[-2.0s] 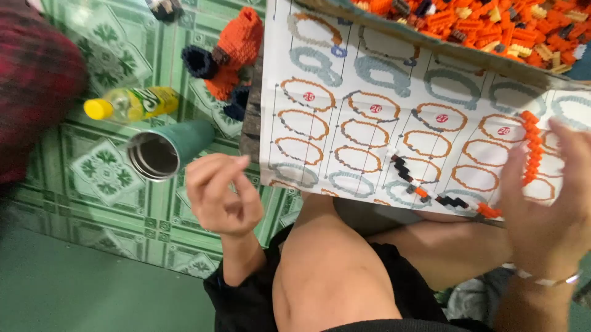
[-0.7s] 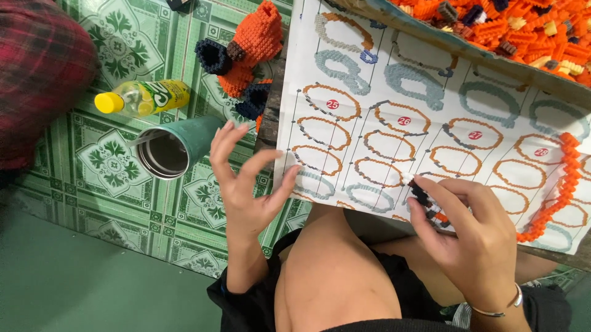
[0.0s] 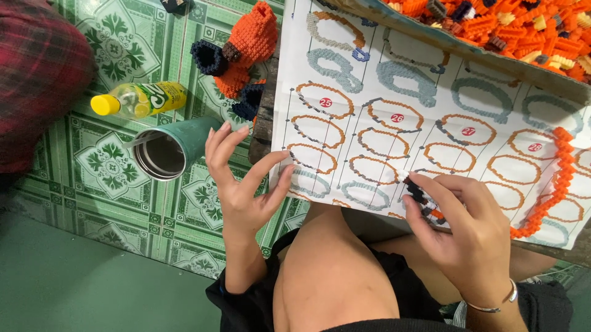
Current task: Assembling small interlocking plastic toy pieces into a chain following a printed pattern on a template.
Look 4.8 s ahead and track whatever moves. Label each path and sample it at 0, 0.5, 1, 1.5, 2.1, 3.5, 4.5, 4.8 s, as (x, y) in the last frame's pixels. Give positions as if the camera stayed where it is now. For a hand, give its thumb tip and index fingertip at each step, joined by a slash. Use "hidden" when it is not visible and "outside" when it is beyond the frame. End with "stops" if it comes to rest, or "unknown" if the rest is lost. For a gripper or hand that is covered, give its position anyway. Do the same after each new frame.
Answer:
orange, black and white brick chain: (513, 233) (492, 231) (484, 237) outside outside (577, 275) (467, 267) (460, 266)
small orange brick: hidden hidden hidden hidden hidden hidden (470, 149) (482, 177)
left hand: (293, 165)/(285, 152) (294, 166)/(287, 153) (293, 172)/(285, 155) (323, 186)/(327, 174) (385, 189)/(405, 158) (458, 226)/(485, 200) (434, 205)/(440, 184) (433, 206)/(438, 181)
right hand: (411, 199)/(418, 175) (435, 241)/(471, 199) (462, 249)/(469, 226) outside outside outside (479, 157)/(480, 144) (476, 178)/(491, 164)

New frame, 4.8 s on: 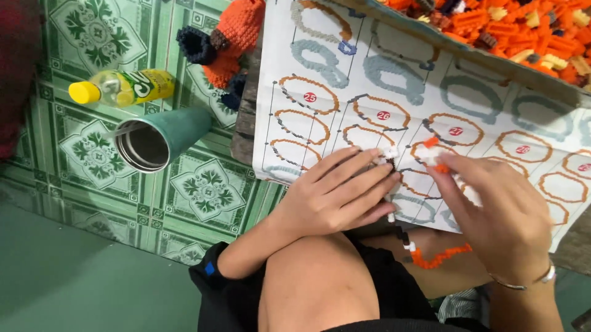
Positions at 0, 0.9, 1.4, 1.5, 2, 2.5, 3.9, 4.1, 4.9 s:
orange, black and white brick chain: (413, 251) (397, 257) stops
small orange brick: (441, 168) (419, 150) (419, 159) (420, 157) (420, 150) (412, 152) (412, 154) (413, 154) (421, 150)
small orange brick: (431, 142) (456, 140) stops
right hand: (436, 169)/(449, 156) (429, 165)/(429, 156) (430, 166)/(433, 158) (429, 166)/(432, 158) (434, 161)/(431, 155) (428, 167)/(425, 160) (426, 168)/(423, 162) (425, 168)/(422, 163) (433, 166)/(429, 154)

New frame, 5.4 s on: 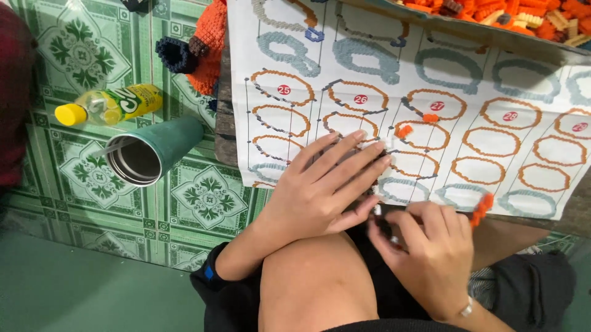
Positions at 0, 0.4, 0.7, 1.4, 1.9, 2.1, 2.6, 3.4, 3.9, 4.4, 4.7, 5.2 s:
orange, black and white brick chain: (395, 242) (454, 230) (504, 203) (514, 209) (517, 208) (517, 208) (516, 208) (513, 209) (513, 210) (512, 209) stops
small orange brick: (404, 132) (402, 141) (401, 148) (398, 163) (402, 163) (401, 163) (401, 164) (401, 165) (401, 166) hidden hidden hidden
left hand: (374, 192)/(387, 155) (372, 144)/(409, 115) (388, 140)/(411, 121) (387, 164)/(398, 151) (393, 163)/(405, 147) (393, 163)/(403, 149) (393, 162)/(403, 151) (390, 163)/(403, 152) (390, 167)/(403, 154) (387, 172)/(401, 161) (389, 181)/(396, 171) (390, 177)/(400, 168)
right hand: (378, 220)/(394, 218) (455, 233)/(462, 218) (436, 207)/(476, 172) (409, 183)/(409, 165) (411, 180)/(410, 164) (411, 180)/(409, 164) (409, 182)/(409, 165) (408, 184)/(407, 167) (408, 184)/(406, 165) (409, 186)/(406, 166) (408, 193)/(409, 173) (407, 192)/(406, 171)

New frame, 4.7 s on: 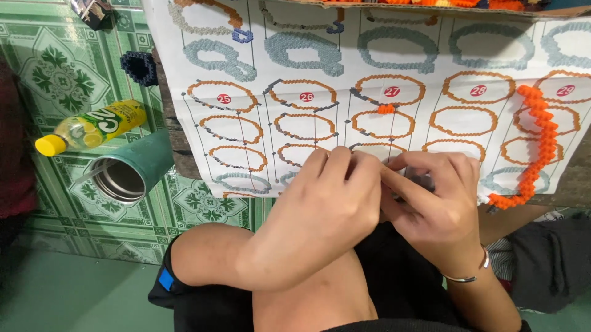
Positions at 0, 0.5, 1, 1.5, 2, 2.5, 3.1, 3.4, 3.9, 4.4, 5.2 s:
small orange brick: (386, 109) (386, 109) (372, 134) (357, 160) (355, 159) (355, 159) (354, 158) (355, 159) (355, 160) hidden hidden
left hand: (346, 182)/(352, 170) (347, 178)/(356, 167) (360, 135)/(371, 126) (331, 186)/(346, 153) (331, 185)/(350, 155) (319, 182)/(340, 148) (341, 166)/(351, 150) (342, 169)/(351, 152) (341, 168)/(353, 152) (336, 176)/(348, 162) (307, 158)/(308, 132)

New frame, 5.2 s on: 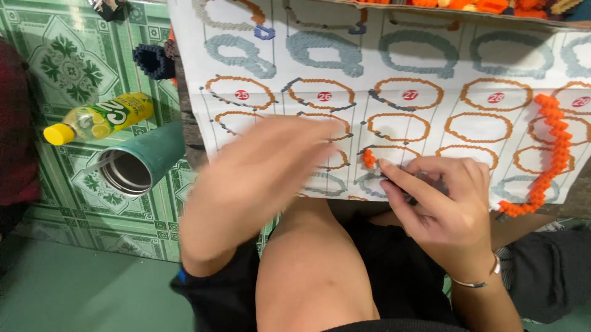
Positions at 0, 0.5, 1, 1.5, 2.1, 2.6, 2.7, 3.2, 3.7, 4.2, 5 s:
orange, black and white brick chain: (501, 207) (486, 212) (472, 210) (478, 204) (417, 210) (420, 214) (420, 218) (453, 269) (463, 270) (412, 271) (375, 253)
small orange brick: hidden hidden hidden hidden hidden hidden hidden hidden hidden (524, 10) (392, 131)
left hand: (329, 154)/(334, 127) (228, 166)/(216, 152) (228, 161)/(223, 149) (231, 162)/(224, 150) (226, 163)/(220, 150) (213, 163)/(202, 149) (209, 164)/(197, 149) (215, 197)/(203, 188) (394, 197)/(389, 156) (374, 176)/(380, 153) (370, 174)/(381, 138)
right hand: (388, 182)/(384, 164) (384, 183)/(384, 154) (375, 186)/(373, 155) (374, 189)/(374, 159) (371, 211)/(387, 172) (402, 218)/(415, 199) (407, 223)/(422, 213) (420, 249)/(440, 230) outside (511, 37)/outside (413, 148)/(405, 134)

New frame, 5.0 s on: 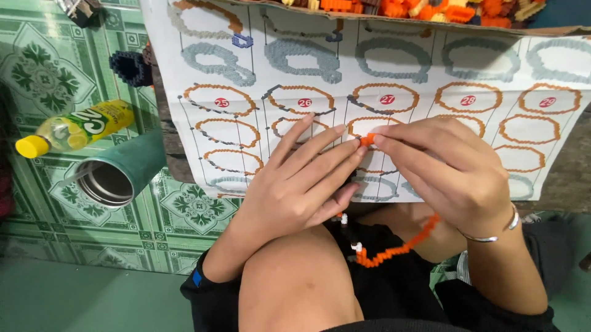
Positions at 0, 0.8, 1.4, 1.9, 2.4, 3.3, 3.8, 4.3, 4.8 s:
orange, black and white brick chain: (359, 251) (355, 249) (352, 250) (352, 250) (349, 249) (426, 183) outside (301, 178) (302, 160)
small orange brick: (371, 138) (373, 137) (371, 138) (369, 137) (368, 137) (441, 152) (456, 145) (464, 152) (461, 158)
left hand: (353, 178)/(361, 145) (354, 178)/(362, 147) (352, 178)/(360, 146) (351, 176)/(360, 146) (351, 177)/(356, 146) (386, 199)/(413, 175) outside/(517, 326) (457, 148)/(469, 142) (431, 154)/(457, 147)
right hand: (391, 153)/(382, 141) (387, 144)/(386, 143) (383, 146)/(380, 141) (385, 149)/(376, 137) (384, 145)/(379, 138) (447, 161)/(442, 142) (455, 156)/(466, 134) (465, 158)/(480, 141) (461, 160)/(470, 148)

